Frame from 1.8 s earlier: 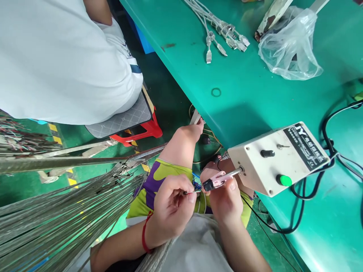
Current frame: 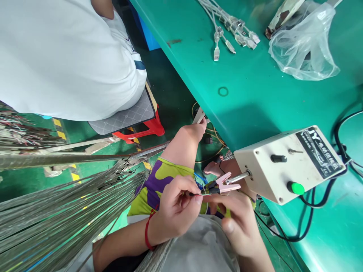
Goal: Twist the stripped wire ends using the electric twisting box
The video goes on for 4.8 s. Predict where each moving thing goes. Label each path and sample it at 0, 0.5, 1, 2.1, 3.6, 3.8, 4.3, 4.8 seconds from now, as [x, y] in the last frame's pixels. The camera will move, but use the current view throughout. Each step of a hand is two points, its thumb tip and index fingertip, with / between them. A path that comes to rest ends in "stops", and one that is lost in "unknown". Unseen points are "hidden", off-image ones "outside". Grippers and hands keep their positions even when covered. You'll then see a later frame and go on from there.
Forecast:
grey cable with stripped coloured wire ends: [196, 194] [196, 193] [190, 201] [197, 196] [187, 203] [198, 226] [208, 233] [207, 228]
left hand: [199, 194]/[199, 196] [197, 193]/[195, 197] [189, 201]/[187, 205] [200, 196]/[194, 198] [188, 205]/[182, 209] [198, 227]/[195, 230] [208, 226]/[209, 233] [209, 222]/[209, 232]

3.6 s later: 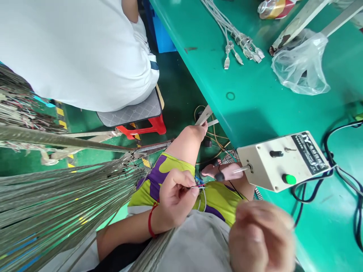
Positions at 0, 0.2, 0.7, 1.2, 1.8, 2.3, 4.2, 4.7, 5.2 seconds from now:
grey cable with stripped coloured wire ends: [196, 187] [204, 207] [212, 213] [212, 209] [210, 200] [209, 196] [205, 180] [202, 190] [212, 224]
left hand: [196, 188]/[190, 191] [205, 206]/[203, 208] [211, 209]/[214, 212] [212, 205]/[214, 211] [212, 199]/[210, 201] [209, 195]/[206, 197] [206, 180]/[197, 182] [201, 190]/[194, 192] [215, 221]/[212, 217]
right hand: [243, 211]/[247, 203] [211, 204]/[206, 201] [218, 204]/[216, 207] [217, 198]/[214, 202] [217, 191]/[212, 194] [229, 180]/[220, 157] unknown

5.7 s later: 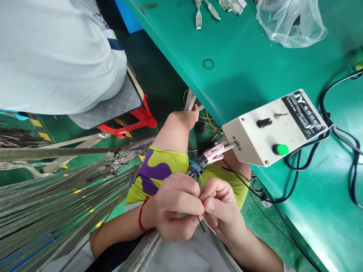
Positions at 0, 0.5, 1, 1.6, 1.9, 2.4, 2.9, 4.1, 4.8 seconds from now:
grey cable with stripped coloured wire ends: [201, 213] [200, 212] [201, 212] [195, 197] [194, 194] [182, 172] [180, 170] [186, 168] [186, 172]
left hand: [202, 216]/[202, 219] [201, 216]/[199, 221] [200, 214]/[202, 221] [198, 197]/[197, 197] [197, 195]/[194, 193] [183, 171]/[182, 174] [179, 170]/[177, 171] [188, 166]/[186, 168] [189, 171]/[188, 171]
right hand: [204, 201]/[203, 202] [201, 200]/[205, 199] [202, 197]/[206, 199] [197, 198]/[198, 193] [201, 196]/[201, 190] [228, 152]/[210, 134] [223, 154]/[210, 142] [222, 151]/[204, 150] [207, 185]/[199, 186]

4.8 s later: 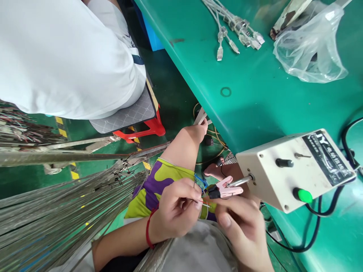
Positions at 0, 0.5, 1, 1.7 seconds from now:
grey cable with stripped coloured wire ends: [197, 201] [195, 200] [191, 207] [195, 209]
left hand: [201, 201]/[199, 200] [197, 200]/[196, 202] [193, 207]/[191, 211] [196, 202]/[196, 209]

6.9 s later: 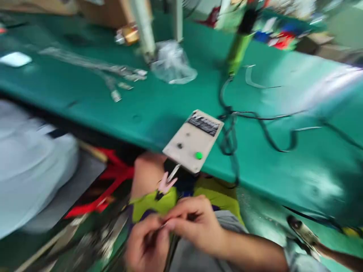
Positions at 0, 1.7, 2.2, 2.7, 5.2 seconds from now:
grey cable with stripped coloured wire ends: [163, 225] [150, 213] [147, 212] [142, 222] [137, 233]
right hand: [155, 234]/[159, 229] [168, 209]/[165, 210] unknown

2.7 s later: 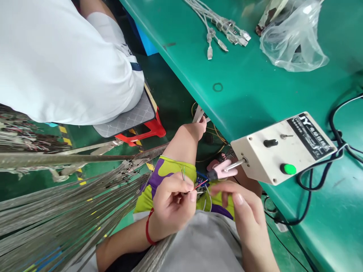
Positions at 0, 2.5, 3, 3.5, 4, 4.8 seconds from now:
grey cable with stripped coloured wire ends: [194, 189] [188, 196] [206, 215] [196, 203] [194, 184] [198, 182]
left hand: [194, 191]/[191, 192] [190, 198]/[190, 197] [205, 214]/[209, 217] [200, 210]/[200, 213] [193, 182]/[195, 187] [199, 182]/[200, 184]

